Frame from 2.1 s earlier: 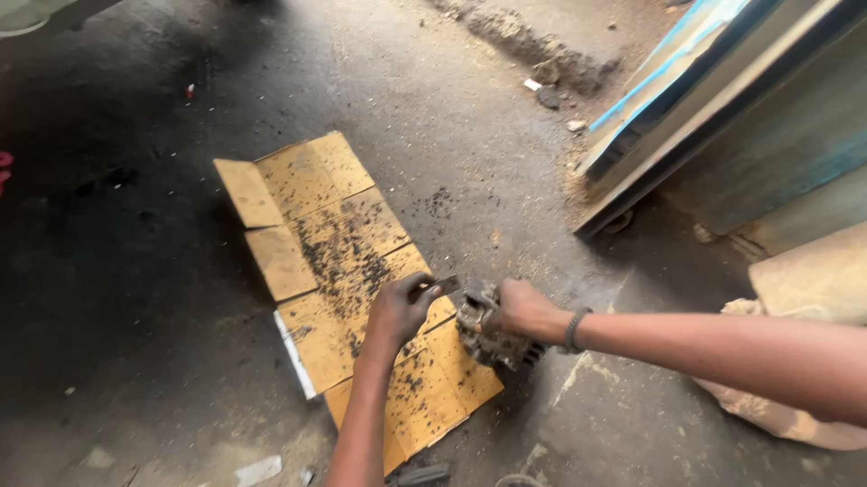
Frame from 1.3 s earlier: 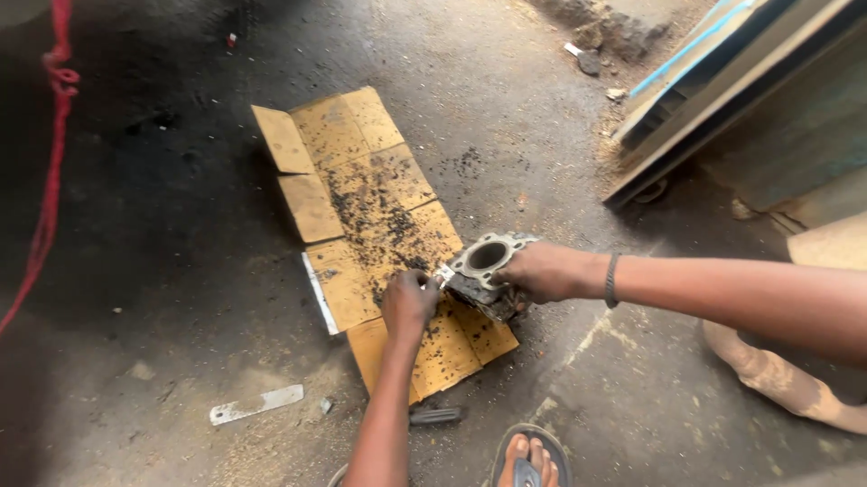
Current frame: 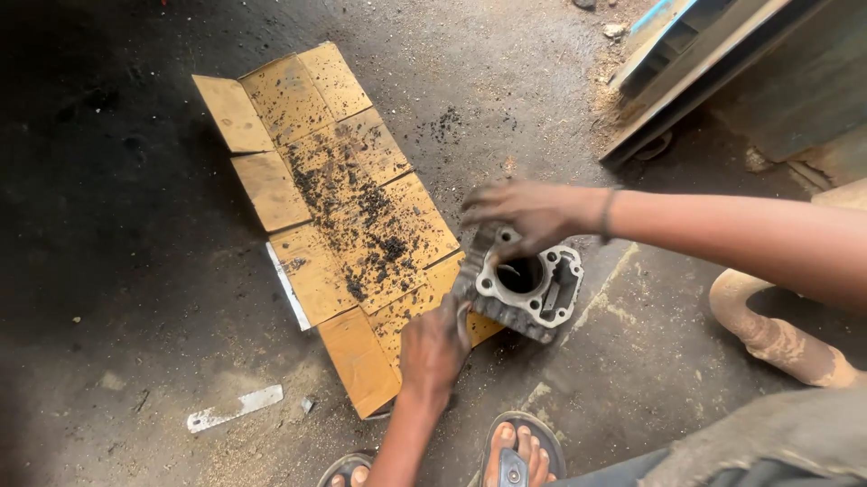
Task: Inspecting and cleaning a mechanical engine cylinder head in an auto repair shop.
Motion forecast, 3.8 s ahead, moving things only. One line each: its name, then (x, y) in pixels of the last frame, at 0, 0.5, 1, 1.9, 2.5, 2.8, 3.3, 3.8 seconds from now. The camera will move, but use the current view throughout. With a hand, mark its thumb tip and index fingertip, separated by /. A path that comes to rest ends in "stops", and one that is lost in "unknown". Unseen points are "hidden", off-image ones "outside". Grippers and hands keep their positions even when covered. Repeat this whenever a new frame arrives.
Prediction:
finned metal engine cylinder block: (520, 281) (526, 277) (534, 264) (546, 265) (545, 272) (544, 274) (536, 266) (545, 271)
thin metal scraper blade: (458, 308) (454, 290) (479, 237) (483, 231) (492, 239) (489, 247) hidden hidden
left hand: (458, 307)/(451, 305) (452, 289)/(447, 284) (483, 234)/(465, 246) (487, 234)/(477, 232) (480, 243)/(478, 249) (486, 256)/(468, 262) (468, 238)/(472, 248) (472, 249)/(480, 248)
right hand: (490, 262)/(469, 218) (509, 262)/(501, 223) (534, 247)/(530, 202) (539, 247)/(522, 206) (535, 248)/(531, 201) (535, 250)/(533, 200) (535, 245)/(533, 197) (541, 249)/(535, 197)

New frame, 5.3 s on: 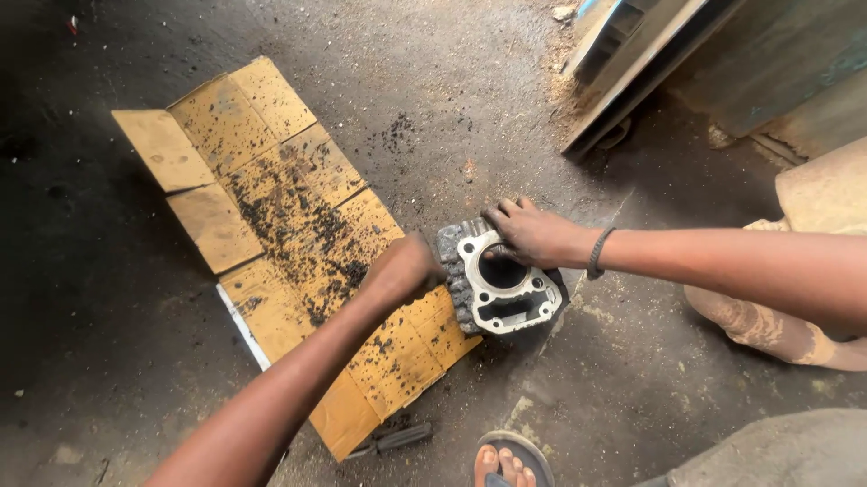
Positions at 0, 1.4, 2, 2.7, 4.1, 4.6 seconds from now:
left hand: (433, 276)/(426, 276) (409, 257)/(419, 251) (421, 284)/(432, 271) (409, 272)/(416, 263) (423, 252)/(425, 259) (431, 262)/(436, 266)
right hand: (486, 263)/(487, 212) (495, 315)/(481, 206) (487, 314)/(483, 204) (487, 314)/(482, 208) (487, 308)/(475, 208) (496, 315)/(481, 213)

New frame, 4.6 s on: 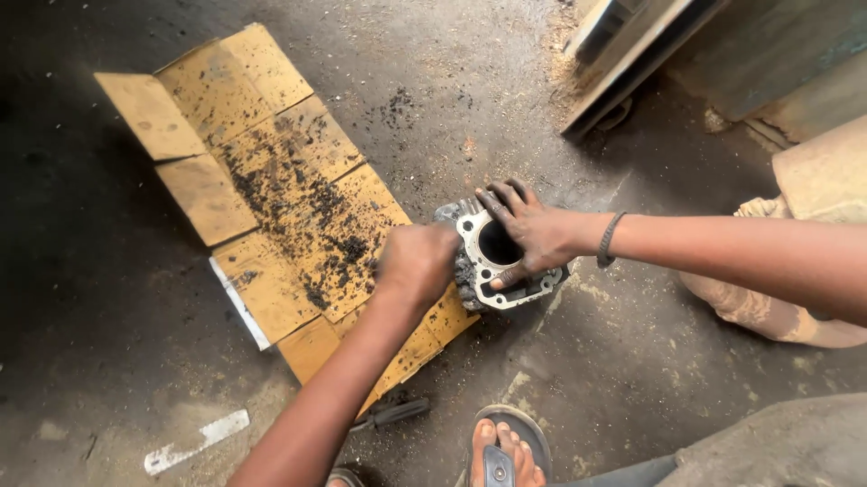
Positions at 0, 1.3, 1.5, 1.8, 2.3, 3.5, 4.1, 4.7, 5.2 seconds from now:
finned metal engine cylinder block: (496, 257) (499, 255) (500, 252) (518, 256) (504, 260) (490, 254) stops
left hand: (437, 242)/(442, 247) (438, 251)/(441, 264) (428, 254)/(437, 266) (449, 246)/(454, 254) (428, 264)/(423, 271) (434, 252)/(434, 252) (427, 249)/(428, 258) (429, 241)/(431, 259) (423, 241)/(438, 258)
right hand: (502, 296)/(487, 193) (498, 294)/(483, 188) (500, 294)/(485, 187) (521, 279)/(483, 188) (481, 172)/(516, 173) (491, 184)/(518, 195) (494, 188)/(521, 193) (488, 180)/(521, 185) (485, 180)/(516, 190)

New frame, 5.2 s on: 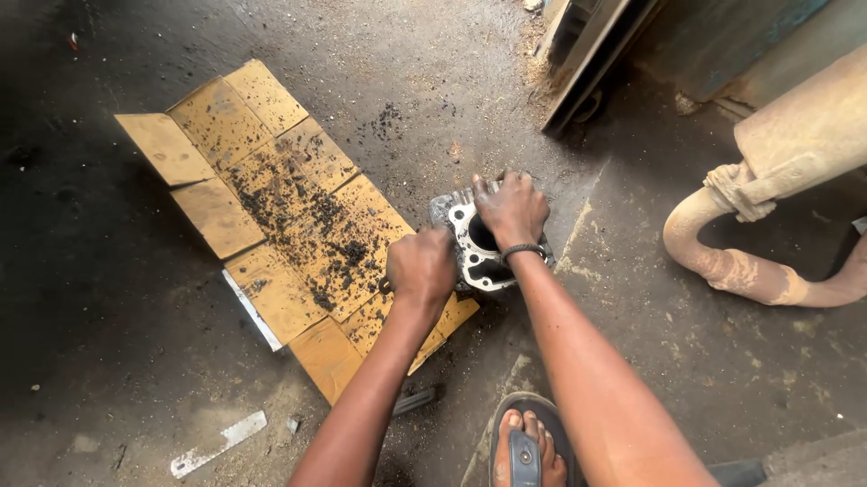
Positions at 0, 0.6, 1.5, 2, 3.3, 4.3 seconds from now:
thin metal scraper blade: (385, 285) (442, 257) hidden hidden hidden hidden
left hand: (420, 237)/(436, 253) (439, 255)/(432, 271) (432, 257)/(430, 265) (439, 269)/(432, 273) (417, 277)/(422, 281) (441, 310)/(424, 307)
right hand: (475, 179)/(505, 187) (474, 192)/(500, 182) (461, 180)/(495, 181) (493, 193)/(500, 177) (463, 180)/(497, 182) (462, 175)/(493, 173)

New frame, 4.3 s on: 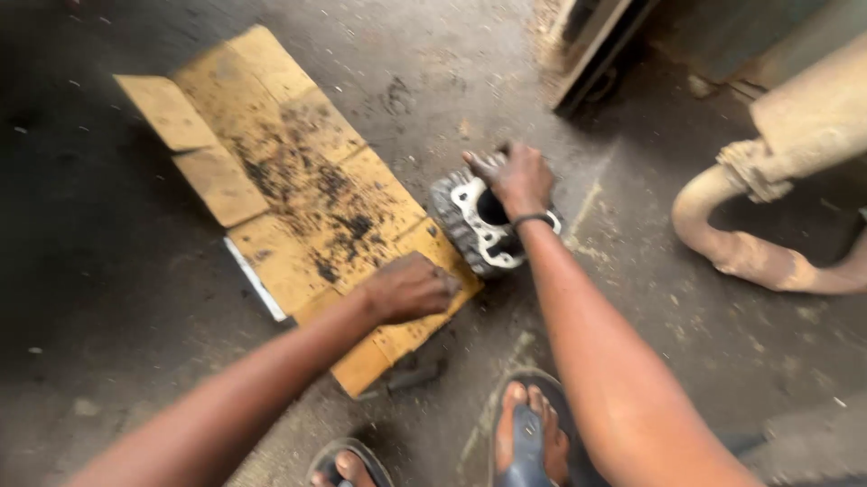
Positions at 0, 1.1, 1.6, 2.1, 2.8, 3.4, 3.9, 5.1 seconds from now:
finned metal engine cylinder block: (488, 223) (487, 228) (481, 230) (496, 226) (486, 220) (477, 213) (469, 227) (476, 213)
thin metal scraper blade: hidden (450, 251) hidden hidden hidden hidden hidden (377, 266)
left hand: (442, 293)/(425, 291) (442, 248)/(421, 254) (441, 249)/(431, 250) (448, 250)/(443, 249) (431, 235)/(433, 254) (420, 229)/(422, 228) (423, 260)/(423, 272) (417, 243)/(428, 251)
right hand: (463, 161)/(494, 159) (470, 172)/(495, 166) (494, 172)/(493, 163) (477, 159)/(502, 158) (475, 186)/(515, 178) (484, 176)/(515, 204) (471, 186)/(508, 196) (482, 172)/(512, 200)

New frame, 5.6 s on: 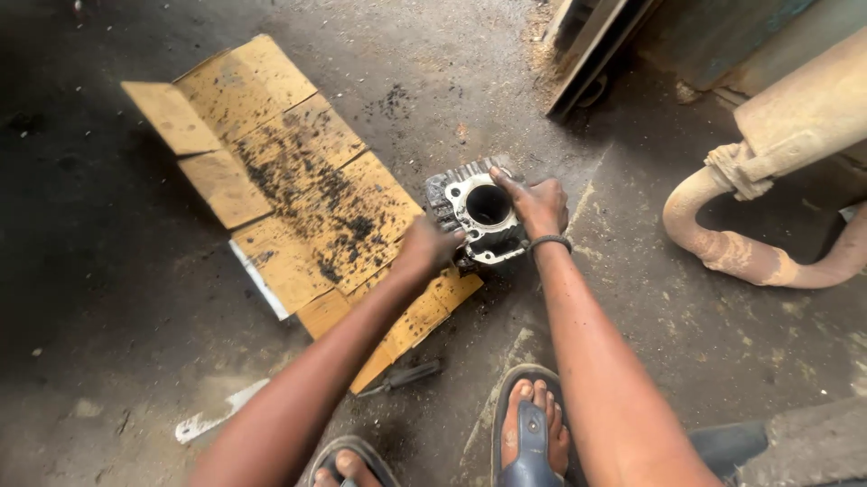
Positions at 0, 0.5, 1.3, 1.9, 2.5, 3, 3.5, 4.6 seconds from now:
left hand: (467, 240)/(455, 252) (458, 255)/(449, 251) (469, 229)/(466, 249) (442, 231)/(446, 254) (454, 236)/(454, 241) (467, 247)/(457, 263) (441, 232)/(445, 245) (435, 233)/(434, 238)
right hand: (495, 176)/(518, 206) (497, 178)/(526, 211) (500, 175)/(525, 207) (499, 175)/(525, 207) (500, 175)/(523, 208) (500, 179)/(527, 211) (498, 176)/(526, 206) (520, 192)/(537, 212)

